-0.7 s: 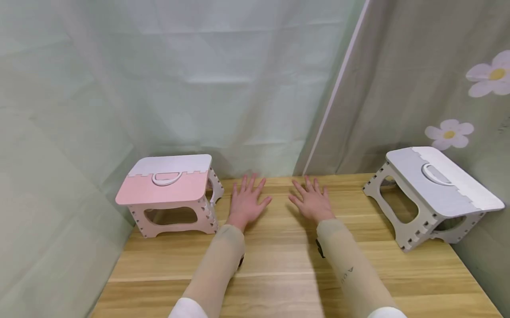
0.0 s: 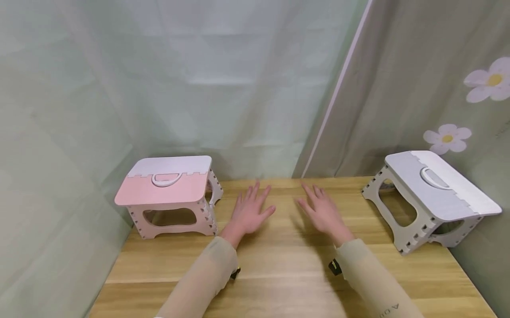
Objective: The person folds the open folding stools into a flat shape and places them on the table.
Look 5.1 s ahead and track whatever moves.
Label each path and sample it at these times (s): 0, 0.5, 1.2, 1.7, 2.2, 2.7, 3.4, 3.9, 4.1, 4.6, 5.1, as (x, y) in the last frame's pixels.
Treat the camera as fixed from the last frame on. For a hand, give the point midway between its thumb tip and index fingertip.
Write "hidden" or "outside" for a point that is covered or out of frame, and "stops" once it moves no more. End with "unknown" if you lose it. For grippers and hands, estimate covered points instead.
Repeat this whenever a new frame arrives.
gray and white folding stool: (429, 200) (429, 200) (429, 200) (429, 200) (429, 200) (429, 200) (429, 200) (430, 200) (429, 201) (424, 199) (412, 199)
left hand: (264, 196) (263, 207) (262, 214) (261, 221) (264, 226) (262, 228) (261, 227) (265, 227) stops
right hand: (292, 191) (319, 210) (362, 219) (398, 228) (436, 236) (425, 234) (417, 227) (417, 227) (418, 228) (417, 228) (413, 229)

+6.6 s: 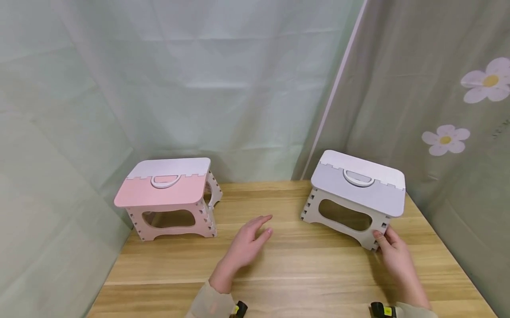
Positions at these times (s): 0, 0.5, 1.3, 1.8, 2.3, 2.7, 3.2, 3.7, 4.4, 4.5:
gray and white folding stool: (354, 197) (336, 198) (322, 200) (302, 204) (301, 207) stops
left hand: (264, 223) (263, 222) (263, 223) (262, 233) (261, 242) (261, 242) (260, 244) stops
right hand: (367, 226) (352, 224) (339, 223) (323, 225) (321, 228) (318, 238) (319, 238) (320, 239) stops

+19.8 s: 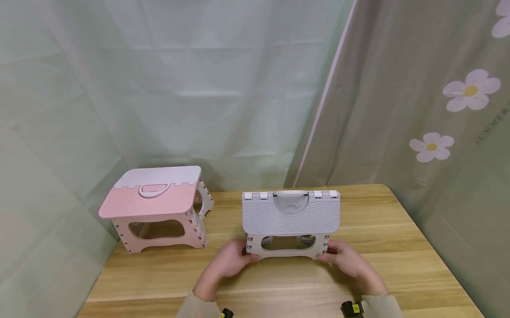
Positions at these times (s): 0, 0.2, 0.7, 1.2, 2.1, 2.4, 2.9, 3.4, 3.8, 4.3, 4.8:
right hand: (309, 256) (308, 256) (308, 256) (308, 256) (307, 257) (308, 256) (307, 257) (307, 257) (308, 255) (307, 256) (311, 246)

